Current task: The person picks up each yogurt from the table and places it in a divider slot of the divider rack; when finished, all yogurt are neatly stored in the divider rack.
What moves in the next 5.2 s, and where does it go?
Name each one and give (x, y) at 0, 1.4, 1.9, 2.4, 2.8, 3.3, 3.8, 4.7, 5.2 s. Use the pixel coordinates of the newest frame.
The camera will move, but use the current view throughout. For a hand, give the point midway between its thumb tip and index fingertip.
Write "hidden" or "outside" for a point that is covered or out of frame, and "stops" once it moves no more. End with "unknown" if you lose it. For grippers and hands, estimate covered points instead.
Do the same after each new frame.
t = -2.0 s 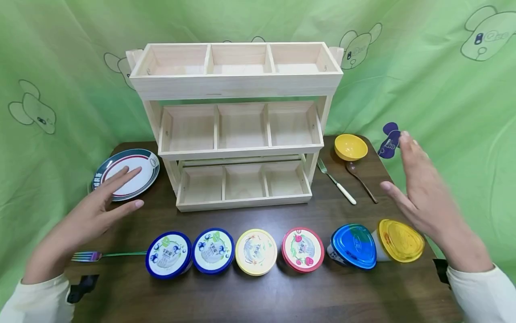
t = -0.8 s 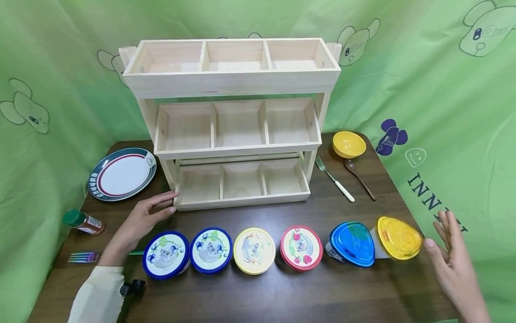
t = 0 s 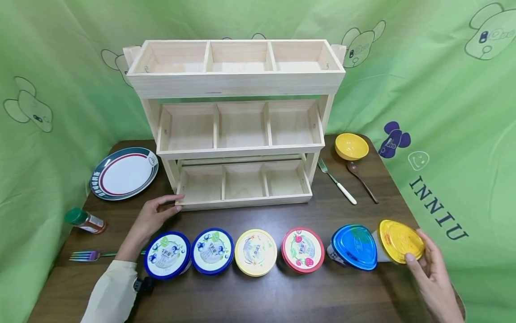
yogurt cup with triangular yellow lid: (398, 241) (409, 234) (412, 219) (409, 202) (408, 188) (403, 172) (390, 157) (361, 135) (338, 125)
right hand: (420, 243) (429, 242) (434, 226) (431, 209) (431, 196) (426, 177) (413, 161) (381, 138) (355, 129)

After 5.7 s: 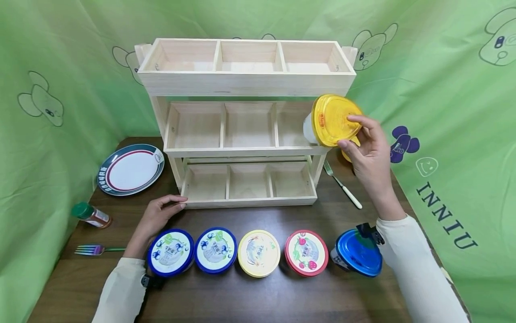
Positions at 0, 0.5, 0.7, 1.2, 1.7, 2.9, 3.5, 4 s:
yogurt cup with triangular yellow lid: (333, 121) (320, 121) (315, 122) stops
right hand: (349, 127) (332, 123) (327, 125) (325, 127) (364, 124) (434, 174) (439, 218) (417, 245)

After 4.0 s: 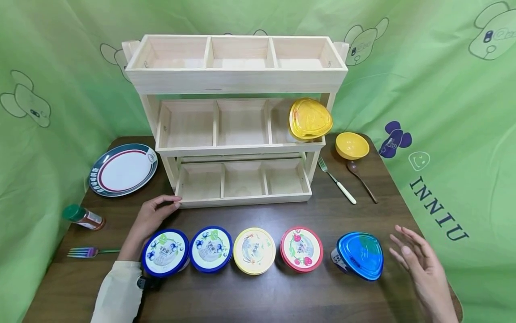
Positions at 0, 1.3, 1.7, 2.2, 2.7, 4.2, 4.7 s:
yogurt cup with triangular blue lid: (358, 255) (356, 256) (370, 243) (393, 221) (401, 199) (333, 134) (308, 126)
right hand: (410, 239) (376, 264) (392, 250) (418, 231) (428, 207) (359, 143) (331, 132)

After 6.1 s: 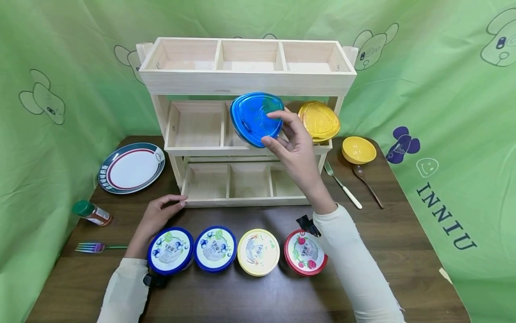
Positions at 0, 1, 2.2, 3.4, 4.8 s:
right hand: (270, 124) (257, 123) (342, 135) (377, 231) (315, 258)

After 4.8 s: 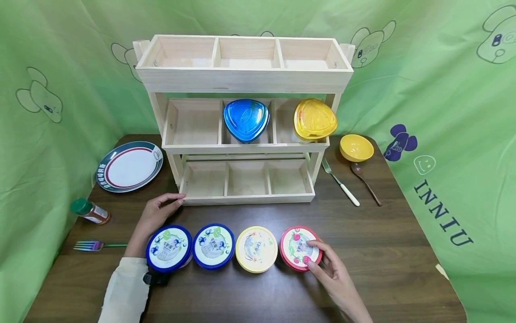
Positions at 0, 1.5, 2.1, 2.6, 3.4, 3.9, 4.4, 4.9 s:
strawberry yogurt cup with round red-rimmed lid: (301, 248) (346, 229) (363, 210) (360, 192) (340, 159) (312, 138) (285, 122) (265, 111)
right hand: (312, 255) (358, 234) (376, 214) (374, 198) (355, 163) (326, 143) (301, 126) (279, 115)

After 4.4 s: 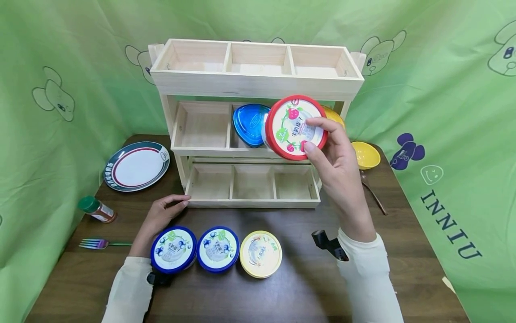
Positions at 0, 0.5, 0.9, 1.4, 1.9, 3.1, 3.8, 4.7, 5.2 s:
strawberry yogurt cup with round red-rimmed lid: (296, 127) (277, 117) (254, 112) (223, 110) (206, 113) (199, 125) stops
right hand: (311, 132) (289, 120) (266, 115) (234, 114) (216, 117) (202, 128) (234, 157) (324, 197) (313, 236)

